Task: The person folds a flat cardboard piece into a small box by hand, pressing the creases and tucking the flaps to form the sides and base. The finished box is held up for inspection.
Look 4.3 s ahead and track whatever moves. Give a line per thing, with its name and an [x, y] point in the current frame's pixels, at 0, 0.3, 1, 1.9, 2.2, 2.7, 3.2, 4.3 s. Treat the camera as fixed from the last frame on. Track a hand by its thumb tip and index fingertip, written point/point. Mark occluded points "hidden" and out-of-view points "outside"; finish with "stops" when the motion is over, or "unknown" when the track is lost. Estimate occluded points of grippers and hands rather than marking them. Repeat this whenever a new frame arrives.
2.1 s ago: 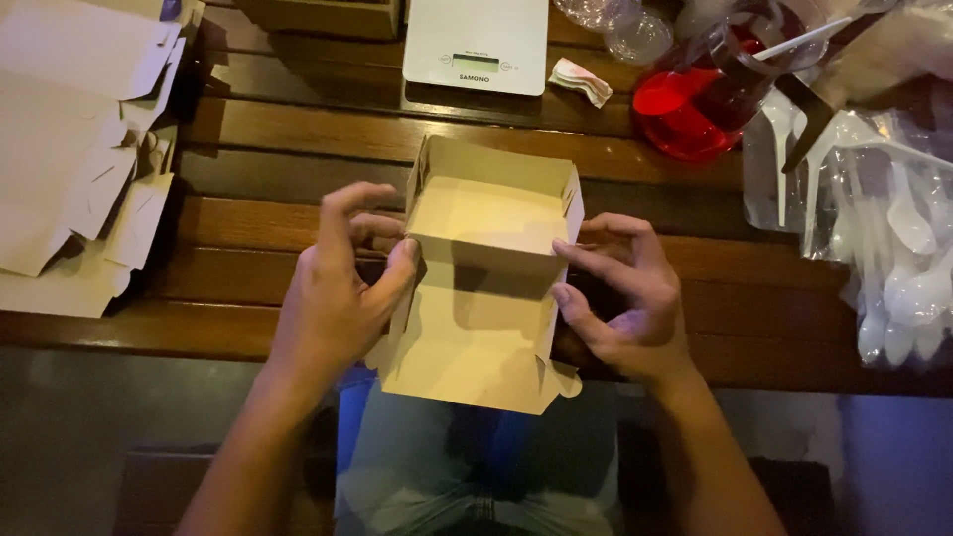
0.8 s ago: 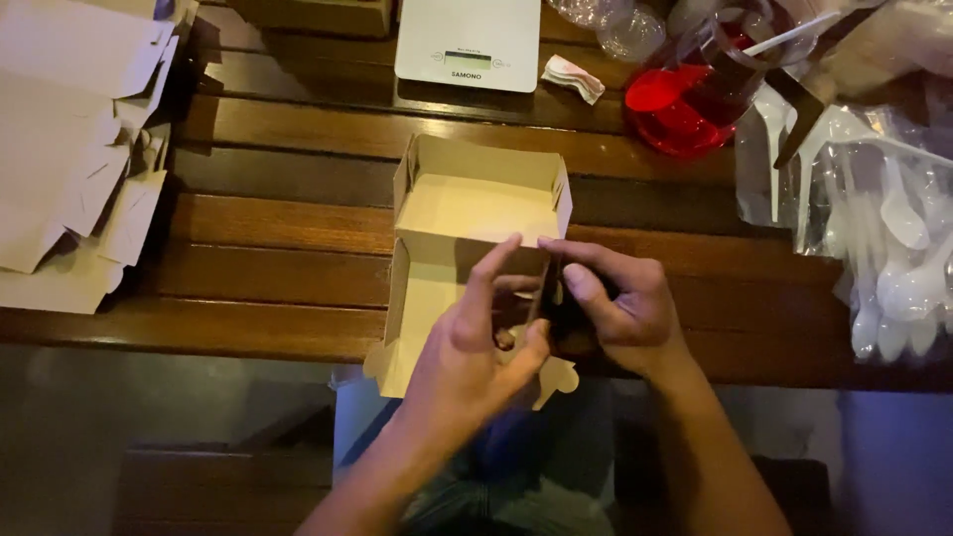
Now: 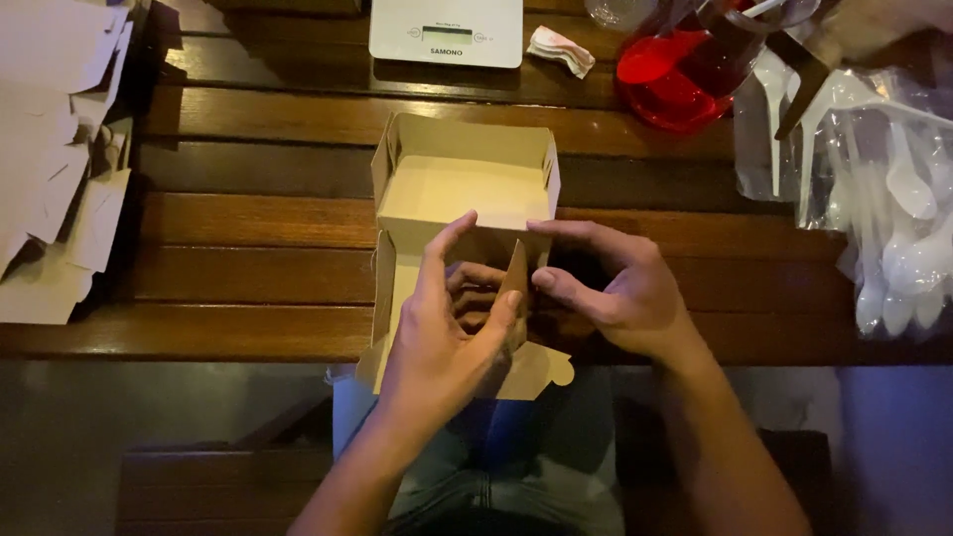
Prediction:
left hand: [515, 298]/[471, 214] [513, 296]/[471, 213] [512, 297]/[469, 213] [510, 297]/[475, 214] [509, 298]/[475, 217] [516, 302]/[477, 215] [536, 313]/[494, 211] [520, 308]/[495, 216]
right hand: [539, 279]/[534, 227] [530, 281]/[534, 227] [537, 269]/[535, 228] [539, 268]/[534, 229] [540, 262]/[533, 229] [539, 264]/[539, 231] [549, 258]/[541, 236] [549, 276]/[537, 254]

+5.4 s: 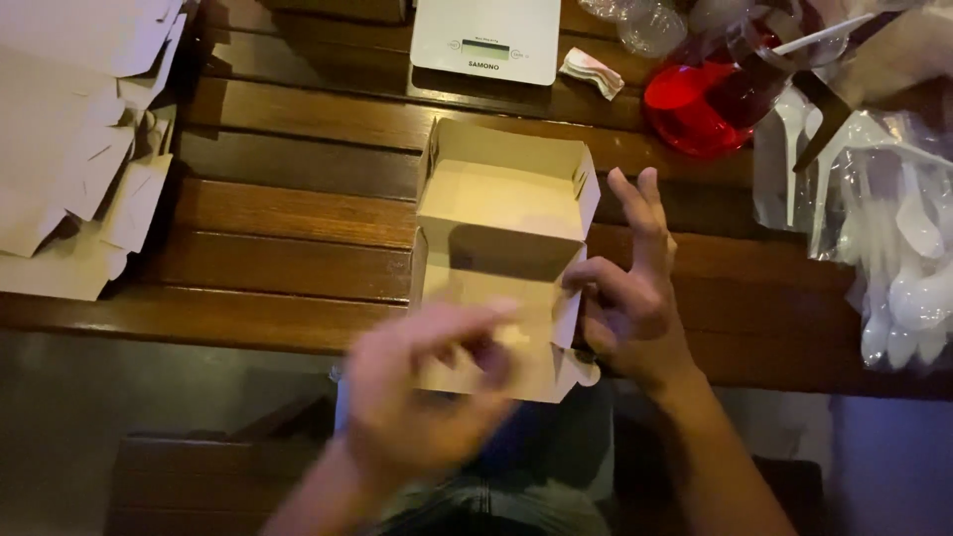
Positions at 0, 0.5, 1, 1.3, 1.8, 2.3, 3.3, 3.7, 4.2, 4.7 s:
left hand: [507, 358]/[509, 310] [395, 233]/[329, 143] [408, 261]/[372, 160] [424, 271]/[404, 234] [410, 275]/[409, 259] [409, 274]/[399, 226] [401, 265]/[410, 236] [405, 259]/[409, 234] [431, 255]/[397, 244] [447, 269]/[386, 187]
right hand: [573, 288]/[574, 294] [645, 298]/[702, 263] [407, 321]/[434, 251] [441, 306]/[464, 245] [455, 312]/[449, 247] [451, 310]/[443, 244] [435, 313]/[424, 247] [416, 320]/[413, 250] [453, 312]/[438, 254] [595, 262]/[713, 169]

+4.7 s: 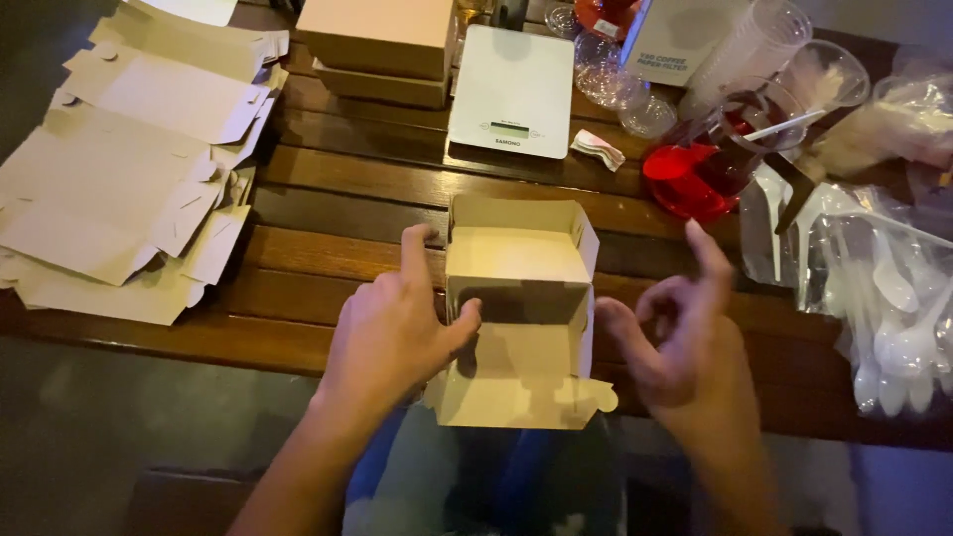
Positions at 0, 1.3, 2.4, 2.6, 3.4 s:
brown cardboard clamshell box: [520, 308] [512, 289] stops
left hand: [475, 307]/[425, 238] [436, 288]/[418, 184] [438, 270]/[404, 150] [446, 267]/[403, 146] [451, 408]/[425, 300]
right hand: [603, 302]/[698, 228] [570, 297]/[622, 195] [571, 278]/[633, 172] [554, 282]/[640, 176] [552, 422]/[592, 298]

